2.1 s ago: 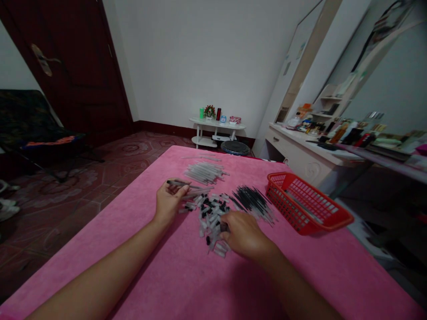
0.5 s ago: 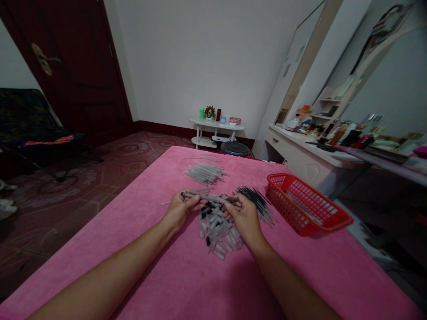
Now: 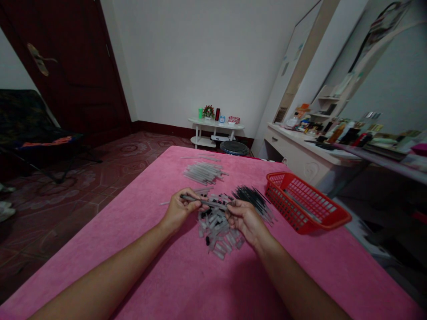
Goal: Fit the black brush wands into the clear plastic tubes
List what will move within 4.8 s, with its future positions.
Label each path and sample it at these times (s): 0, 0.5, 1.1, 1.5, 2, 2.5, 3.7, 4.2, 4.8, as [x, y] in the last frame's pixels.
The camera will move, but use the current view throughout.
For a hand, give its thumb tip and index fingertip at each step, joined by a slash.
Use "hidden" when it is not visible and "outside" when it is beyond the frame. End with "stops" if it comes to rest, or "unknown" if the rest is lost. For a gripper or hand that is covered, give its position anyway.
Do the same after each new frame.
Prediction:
clear plastic tube: [204, 202] [268, 172] hidden hidden hidden hidden hidden hidden hidden
clear plastic tube: hidden [196, 192] [198, 192] [198, 191] [196, 193] [194, 200] [197, 204] [177, 187] [187, 194]
thin black wand: hidden hidden hidden hidden [234, 201] [224, 204] [219, 205] hidden hidden
left hand: [203, 202]/[197, 200] [196, 196]/[197, 191] [192, 198]/[194, 196] [191, 196]/[193, 196] [193, 197]/[198, 194] [198, 201]/[205, 196] [203, 207]/[209, 203] [185, 186]/[187, 183] [193, 193]/[197, 191]
right hand: [225, 206]/[229, 208] [279, 181]/[276, 178] [263, 195]/[260, 193] [252, 213]/[250, 212] [244, 204]/[240, 203] [235, 208]/[229, 208] [234, 208]/[227, 208] [211, 225]/[209, 223] [206, 241]/[206, 239]

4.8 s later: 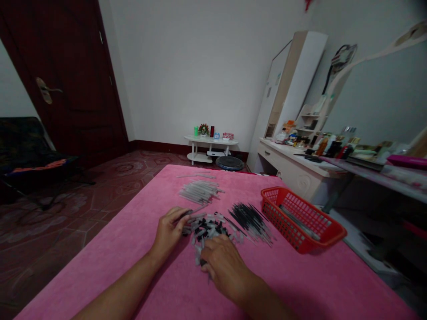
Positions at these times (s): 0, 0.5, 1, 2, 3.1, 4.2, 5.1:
clear plastic tube: [181, 216] [185, 218] [191, 222] [196, 229] [198, 229] [199, 232] [200, 227]
left hand: [188, 215]/[193, 212] [192, 218]/[196, 215] [197, 223]/[202, 217] [202, 233]/[209, 228] [203, 233]/[211, 228] [204, 236]/[212, 231] [202, 232]/[208, 226]
right hand: [202, 269]/[202, 266] [206, 259]/[202, 260] [218, 226]/[217, 227] [215, 233]/[211, 229] [213, 231]/[213, 231] [212, 233]/[212, 234] [216, 229]/[216, 238]

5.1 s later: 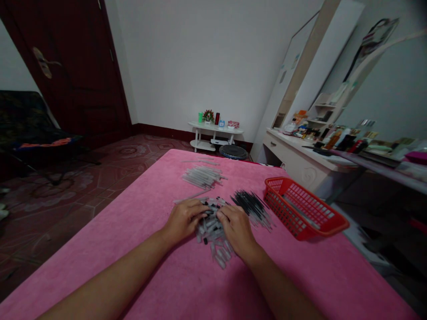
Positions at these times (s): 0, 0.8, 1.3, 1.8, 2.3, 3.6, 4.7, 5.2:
clear plastic tube: [203, 209] [180, 190] [185, 192] [189, 194] [193, 197] [200, 204] [299, 189] hidden
small clear plastic cap: hidden [211, 225] [225, 206] [222, 205] [220, 209] [220, 213] hidden hidden
left hand: [205, 213]/[211, 209] [184, 187]/[182, 189] [188, 189]/[186, 190] [189, 190]/[188, 191] [191, 190]/[189, 193] [200, 202]/[194, 200] [193, 202]/[194, 194] [192, 204]/[195, 203]
right hand: [219, 212]/[219, 220] [212, 229]/[210, 227] [224, 209]/[221, 207] [226, 206]/[228, 206] [221, 208]/[224, 207] [222, 213]/[224, 214] [303, 191]/[304, 191] [287, 191]/[286, 191]

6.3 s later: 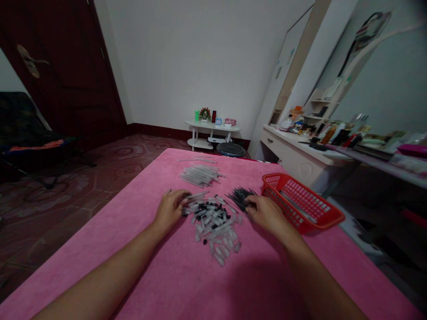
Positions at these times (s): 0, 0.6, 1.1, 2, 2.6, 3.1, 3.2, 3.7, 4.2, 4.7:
clear plastic tube: [192, 196] [192, 196] [189, 200] [183, 192] [192, 198] [200, 209] stops
thin black wand: [239, 202] [227, 203] [220, 205] hidden hidden hidden hidden hidden hidden hidden
left hand: [187, 199]/[191, 196] [189, 200]/[193, 197] [193, 204]/[199, 201] [188, 195]/[191, 195] [195, 202]/[199, 201] [202, 212]/[208, 209] stops
right hand: [249, 209]/[243, 206] [239, 208]/[232, 205] [240, 208]/[231, 206] [231, 214]/[228, 213] [230, 215]/[230, 213] [223, 216]/[220, 212] [223, 216]/[220, 212] [225, 210]/[221, 208] stops

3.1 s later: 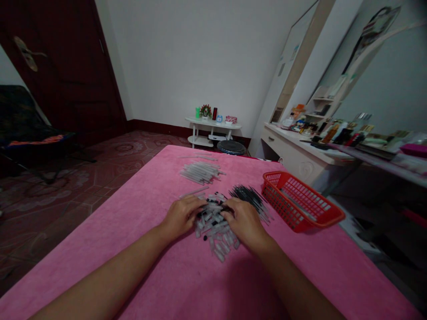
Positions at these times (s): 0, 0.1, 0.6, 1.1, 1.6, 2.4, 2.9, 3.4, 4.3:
right hand: [223, 213]/[221, 209] [224, 213]/[221, 209] [226, 207]/[222, 205] [226, 207]/[222, 206] [226, 207]/[223, 205] [224, 204]/[225, 214] [222, 207]/[223, 210] [223, 205]/[225, 213] [222, 207]/[226, 219]

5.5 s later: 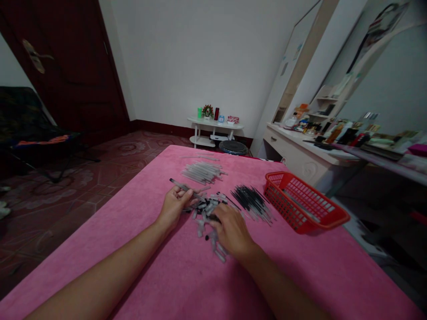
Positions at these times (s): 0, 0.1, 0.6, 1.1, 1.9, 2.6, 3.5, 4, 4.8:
clear plastic tube: [185, 188] [184, 188] [189, 191] [195, 197] [199, 199] [299, 189] hidden hidden hidden
thin black wand: hidden hidden hidden hidden hidden hidden hidden [234, 196] [226, 199]
small clear plastic cap: [212, 216] [216, 210] [217, 207] [214, 208] [214, 209] hidden hidden hidden hidden
left hand: [195, 190]/[190, 189] [195, 190]/[190, 189] [199, 191]/[194, 192] [205, 200]/[197, 199] [209, 204]/[203, 201] [194, 198]/[197, 196] [191, 201]/[195, 199] [189, 193]/[192, 193] [191, 195]/[196, 194]
right hand: [212, 222]/[210, 219] [215, 215]/[212, 211] [216, 212]/[213, 208] [218, 213]/[213, 208] [215, 213]/[215, 217] [300, 187]/[300, 187] [246, 210]/[244, 209] [247, 206]/[243, 203] [244, 204]/[236, 200]

